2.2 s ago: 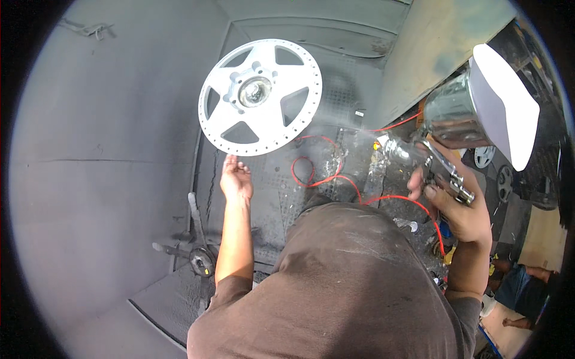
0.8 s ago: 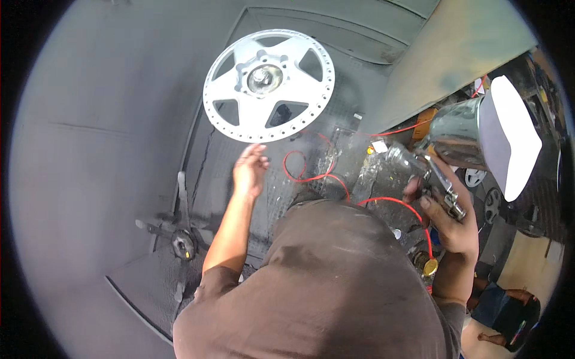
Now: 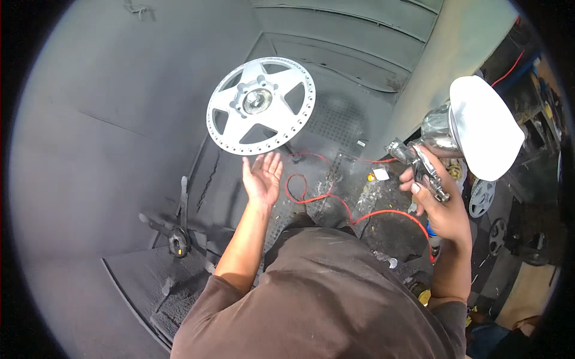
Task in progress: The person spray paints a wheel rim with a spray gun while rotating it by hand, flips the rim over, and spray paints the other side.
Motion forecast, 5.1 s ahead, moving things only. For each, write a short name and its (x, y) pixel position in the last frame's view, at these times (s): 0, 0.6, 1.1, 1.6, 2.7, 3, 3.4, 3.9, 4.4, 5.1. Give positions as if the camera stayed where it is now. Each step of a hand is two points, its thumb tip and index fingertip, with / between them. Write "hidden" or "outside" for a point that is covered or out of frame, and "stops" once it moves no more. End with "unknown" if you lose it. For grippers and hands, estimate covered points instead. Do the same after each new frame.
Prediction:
silver five-spoke wheel rim: (260, 104) (254, 107) (256, 111) (254, 117) (262, 113) (271, 106) (277, 96) (276, 99) (285, 95) (292, 100)
metal spray gun with paint cup: (436, 148) (416, 138) (395, 131) (403, 137) (404, 106) (398, 108) (347, 75) (333, 54) (362, 57) (370, 119)
left hand: (243, 157)/(265, 152) (189, 148)/(216, 150) (181, 125)/(203, 124) (182, 137)/(203, 137) (234, 166)/(235, 161) (280, 172)/(284, 163) (289, 154)/(285, 143) (254, 149)/(251, 140) (285, 155)/(279, 144) (278, 162)/(272, 149)
right hand: (417, 182)/(417, 147) (394, 174)/(396, 145) (371, 167)/(380, 135) (375, 175)/(385, 134) (393, 146)/(385, 111) (394, 145)/(386, 118) (348, 113)/(335, 92) (334, 90)/(322, 65) (356, 97)/(346, 68) (369, 162)/(354, 130)

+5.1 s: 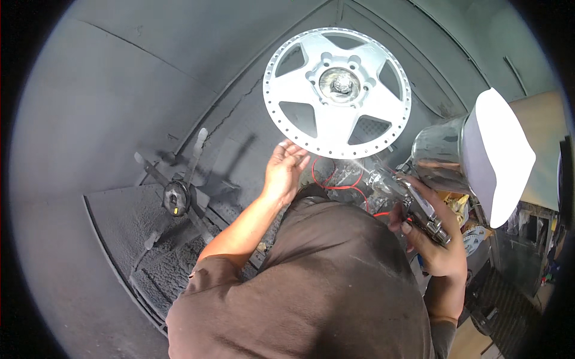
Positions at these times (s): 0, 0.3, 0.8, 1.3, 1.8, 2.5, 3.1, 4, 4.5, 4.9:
silver five-spoke wheel rim: (338, 90) (335, 88) (330, 87) (325, 85) (326, 85) (326, 85) (323, 81) stops
metal spray gun with paint cup: (429, 178) (433, 165) (430, 150) (416, 147) (420, 139) (400, 139) (397, 137) (394, 125) (398, 146) (396, 124)
left hand: (299, 158)/(297, 139) (306, 159)/(302, 139) (301, 162)/(303, 143) (321, 170)/(324, 151) (288, 145)/(287, 126) (292, 154)/(293, 136) (300, 155)/(297, 135) (315, 169)/(316, 147) (302, 148)/(305, 136) (328, 161)/(334, 147)
right hand: (407, 227)/(406, 180) (409, 214)/(410, 166) (403, 197)/(404, 146) (390, 198)/(390, 150) (391, 183)/(394, 135) (375, 189)/(369, 144) (371, 186)/(368, 141) (367, 163)/(371, 124) (372, 188)/(372, 147) (368, 165)/(368, 125)

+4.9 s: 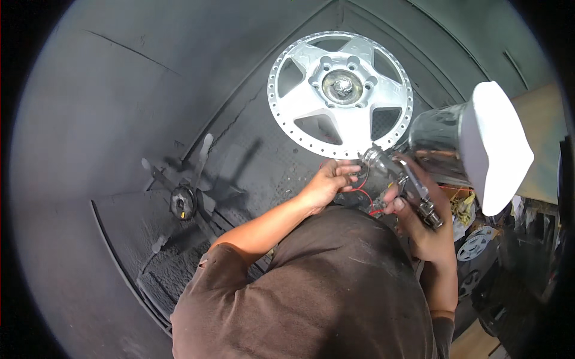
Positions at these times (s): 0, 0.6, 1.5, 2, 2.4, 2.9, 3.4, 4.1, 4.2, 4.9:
silver five-spoke wheel rim: (341, 92) (341, 93) (350, 108) (356, 108) (376, 118) (393, 123) (410, 128) (421, 132) (420, 131) (447, 143)
metal spray gun with paint cup: (425, 164) (456, 205) (467, 198) (471, 206) (476, 213) (493, 222) (499, 219) (507, 231) (507, 230) (514, 228)
left hand: (345, 180)/(351, 165) (351, 181)/(356, 157) (365, 191)/(370, 169) (314, 170)/(314, 150) (356, 194)/(359, 179) (351, 182)/(350, 166) (385, 204)/(384, 185) (377, 180)/(373, 159) (378, 180)/(372, 157) (422, 215)/(421, 201)
right hand: (395, 203)/(397, 161) (427, 234)/(439, 196) (442, 212)/(453, 188) (445, 220)/(457, 195) (456, 230)/(462, 203) (477, 235)/(484, 212) (484, 228)/(489, 206) (493, 238)/(501, 219) (492, 239)/(501, 219) (504, 237)/(507, 218)

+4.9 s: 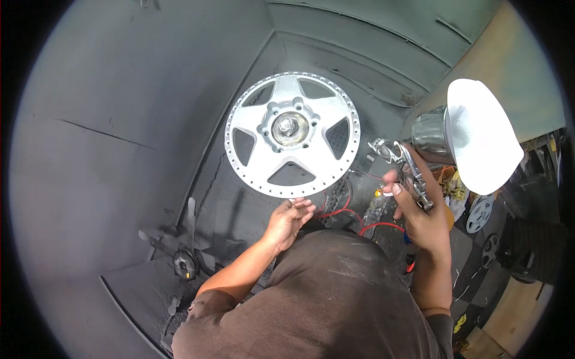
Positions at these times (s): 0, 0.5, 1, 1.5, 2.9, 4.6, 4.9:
silver five-spoke wheel rim: (291, 132) (308, 121) (314, 113) (335, 102) (363, 65) (402, 22) (393, 28)
metal spray gun with paint cup: (424, 155) (456, 140) (465, 151) (488, 117) (512, 66) hidden hidden
left hand: (301, 213)/(303, 199) (282, 191)/(278, 178) (306, 191)/(305, 174) (327, 186)/(325, 170) (343, 132)/(331, 118) (424, 77)/(397, 69) (428, 103)/(415, 94)
right hand: (396, 185)/(399, 151) (430, 172)/(432, 137) (448, 182)/(446, 147) (476, 142)/(468, 111) (508, 84)/(495, 62) (519, 36)/(500, 17) unknown

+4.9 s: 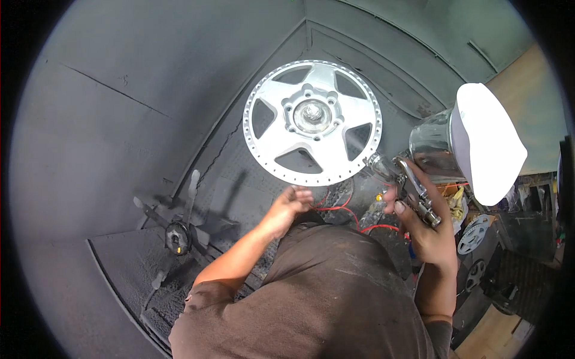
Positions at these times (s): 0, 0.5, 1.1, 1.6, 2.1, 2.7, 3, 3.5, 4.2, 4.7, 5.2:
silver five-spoke wheel rim: (313, 120) (307, 120) (307, 119) (309, 114) (331, 86) (357, 65) (354, 66) (359, 61) (351, 71) (353, 72) (349, 68)
metal spray gun with paint cup: (424, 166) (415, 170) (416, 171) (439, 160) (476, 105) (501, 82) (494, 79) (500, 91) (513, 86) (513, 147) (510, 162)
left hand: (302, 206)/(305, 189) (289, 194)/(289, 177) (273, 188)/(274, 173) (281, 187)/(281, 169) (311, 161)/(312, 146) (375, 143)/(368, 130) (373, 145)/(368, 132) (356, 126)/(355, 117) (274, 109)/(289, 108) (291, 123)/(314, 124) (317, 133)/(313, 118)
right hand: (399, 206)/(402, 164) (390, 216)/(391, 174) (387, 218)/(390, 173) (404, 204)/(411, 157) (461, 145)/(455, 106) (496, 119)/(483, 84) (491, 116)/(478, 81) (500, 127)/(484, 94) (509, 128)/(495, 90) (509, 186)/(495, 149) (508, 192)/(496, 159)

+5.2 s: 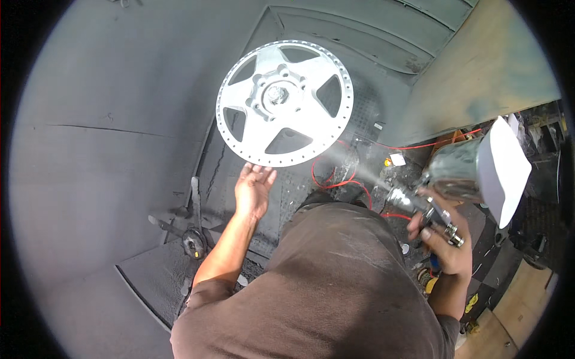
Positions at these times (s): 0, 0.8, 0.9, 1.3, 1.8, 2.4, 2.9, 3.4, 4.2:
silver five-spoke wheel rim: (283, 101) (305, 75) (306, 73) (304, 69) (290, 68) (275, 69) (275, 72) (269, 74) (254, 76)
metal spray gun with paint cup: (440, 196) (466, 180) (471, 174) (493, 151) (483, 142) (462, 162) (475, 178) (489, 175) (418, 152)
left hand: (262, 174)/(260, 156) (326, 196)/(327, 166) (322, 189)/(321, 163) (303, 158)/(293, 138) (281, 152)/(273, 136) (321, 186)/(325, 156) (312, 183)/(314, 153) (328, 203)/(343, 188) (324, 194)/(332, 186)
right hand: (426, 232)/(424, 191) (455, 223)/(445, 184) (457, 220)/(448, 178) (482, 187)/(477, 149) (468, 191)/(459, 150) (451, 214)/(440, 166) (460, 232)/(450, 183) (468, 230)/(465, 179) (412, 219)/(401, 162)

